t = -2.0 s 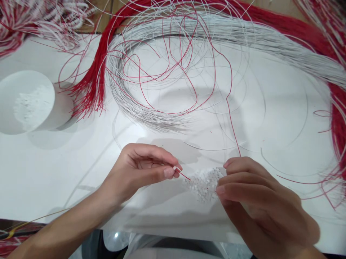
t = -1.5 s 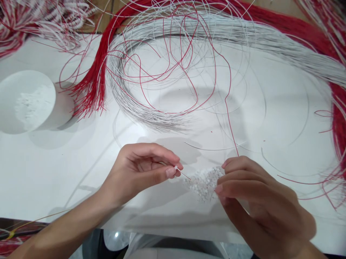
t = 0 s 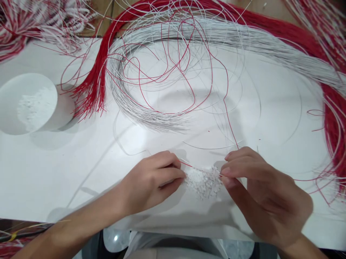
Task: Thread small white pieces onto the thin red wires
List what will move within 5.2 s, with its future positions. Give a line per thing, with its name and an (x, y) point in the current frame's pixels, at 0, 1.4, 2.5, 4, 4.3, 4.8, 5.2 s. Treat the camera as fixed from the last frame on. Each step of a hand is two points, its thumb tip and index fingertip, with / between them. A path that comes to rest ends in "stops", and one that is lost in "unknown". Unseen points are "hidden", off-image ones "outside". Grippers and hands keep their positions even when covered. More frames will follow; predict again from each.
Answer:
thin red and white wire pair: (189, 166) (187, 174) (186, 174) (185, 177) (185, 176) (186, 182) (189, 184)
left hand: (182, 178)/(189, 181) (178, 171)/(177, 168) (177, 173)/(175, 167) (179, 176)/(175, 169) (180, 173)/(175, 171) (183, 180)/(176, 182) (181, 185)/(180, 186)
right hand: (229, 182)/(225, 180) (232, 184)/(226, 187) (232, 189)/(226, 190) (234, 189)/(221, 196) (232, 189)/(221, 199) (230, 187)/(222, 192) (231, 186)/(224, 189)

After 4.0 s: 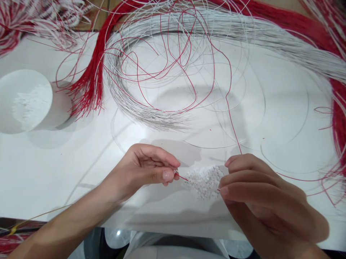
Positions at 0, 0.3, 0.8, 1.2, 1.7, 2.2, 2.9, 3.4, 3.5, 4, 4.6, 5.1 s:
thin red and white wire pair: (185, 179) (185, 178) (186, 184) (190, 186) (191, 185) (191, 183) (191, 186) (190, 185) (190, 184) (190, 187) stops
left hand: (178, 178)/(175, 170) (180, 175)/(175, 173) (183, 182)/(175, 184) (181, 186)/(180, 188) (183, 191)/(185, 194) (180, 189)/(185, 179) (179, 188)/(187, 189) (181, 189)/(183, 189) (181, 190)/(181, 187) (179, 190)/(181, 185) (180, 190)/(185, 189) (179, 192)/(185, 188)
right hand: (237, 192)/(224, 201) (235, 192)/(223, 204) (232, 189)/(225, 196) (233, 189)/(227, 193) (231, 184)/(227, 186) (234, 186)/(231, 189) (237, 190)/(232, 193) (228, 191)/(229, 192) (227, 192)/(229, 193) (227, 196)/(230, 201) stops

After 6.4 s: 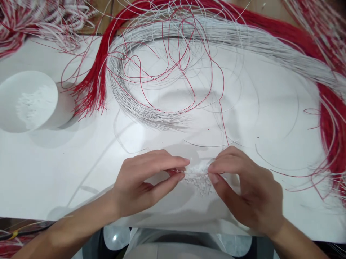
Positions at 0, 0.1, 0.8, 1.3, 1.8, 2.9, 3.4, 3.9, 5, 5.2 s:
thin red and white wire pair: (197, 172) (196, 172) (192, 172) (189, 172) (192, 170) (196, 168) (199, 173) (193, 173) (198, 159) (199, 160)
left hand: (181, 175)/(193, 168) (181, 175)/(192, 166) (179, 171)/(189, 163) (181, 176)/(191, 166) (176, 171)/(188, 163) (172, 167)/(184, 160) (176, 171)/(188, 162) (180, 175)/(192, 167) (179, 181)/(181, 186) (180, 176)/(185, 182)
right hand: (217, 176)/(212, 181) (215, 175)/(210, 177) (205, 178)/(199, 164) (198, 174)/(194, 175) (201, 172)/(197, 172) (207, 168)/(205, 172) (198, 177)/(198, 165) (199, 177)/(200, 179) (217, 165)/(211, 167) (218, 167)/(212, 170)

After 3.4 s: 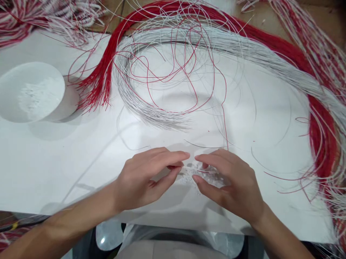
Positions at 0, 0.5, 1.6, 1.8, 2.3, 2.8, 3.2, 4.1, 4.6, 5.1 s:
thin red and white wire pair: (199, 170) (193, 171) (199, 158) (200, 159) (196, 169) (196, 169) (196, 169) (194, 171) stops
left hand: (177, 168)/(190, 159) (181, 172)/(193, 164) (179, 179)/(180, 184) (181, 174)/(185, 179) (183, 166)/(179, 165) (183, 166)/(180, 168) (184, 166)/(180, 168) (181, 168)/(181, 164) (181, 170)/(183, 162) (181, 172)/(184, 162)
right hand: (198, 175)/(198, 163) (198, 175)/(199, 177) (216, 163)/(210, 165) (217, 165)/(212, 168) (218, 175)/(214, 185) (217, 173)/(214, 184) (218, 173)/(213, 184) (213, 175)/(210, 184) (209, 177)/(207, 184) (211, 178)/(208, 186)

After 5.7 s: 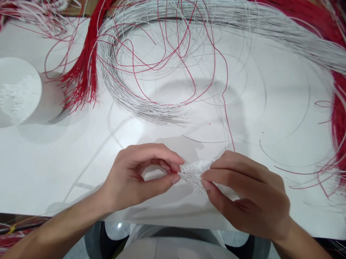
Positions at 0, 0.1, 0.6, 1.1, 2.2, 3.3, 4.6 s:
thin red and white wire pair: (191, 176) (191, 177) (194, 165) (195, 164) (193, 169) (193, 169) (191, 172)
left hand: (179, 176)/(182, 169) (181, 179)/(185, 173) (178, 176)/(187, 173) (181, 169)/(187, 172) (178, 169)/(178, 165) (177, 169)/(177, 165) (176, 175)/(184, 162)
right hand: (213, 180)/(208, 190) (210, 181)/(204, 188) (217, 171)/(212, 179) (216, 170)/(211, 177) (218, 174)/(213, 182) (218, 175)/(212, 183) (213, 175)/(209, 186)

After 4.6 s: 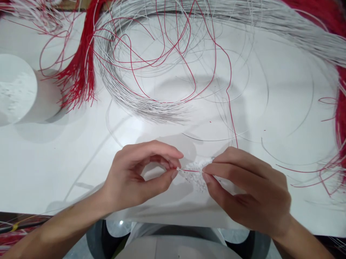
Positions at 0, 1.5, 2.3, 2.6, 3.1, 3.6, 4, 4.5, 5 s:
left hand: (176, 174)/(184, 161) (179, 175)/(197, 162) (178, 165)/(180, 165) (177, 167)/(177, 163) (180, 169)/(178, 169) (184, 169)/(177, 165) (184, 170)/(177, 166) (181, 173)/(178, 166) (181, 170)/(178, 164)
right hand: (214, 174)/(210, 185) (208, 176)/(202, 181) (218, 171)/(214, 180) (221, 174)/(216, 186) (220, 174)/(217, 188) (215, 177)/(210, 189) (214, 176)/(208, 188) (215, 174)/(210, 188) (214, 176)/(207, 188)

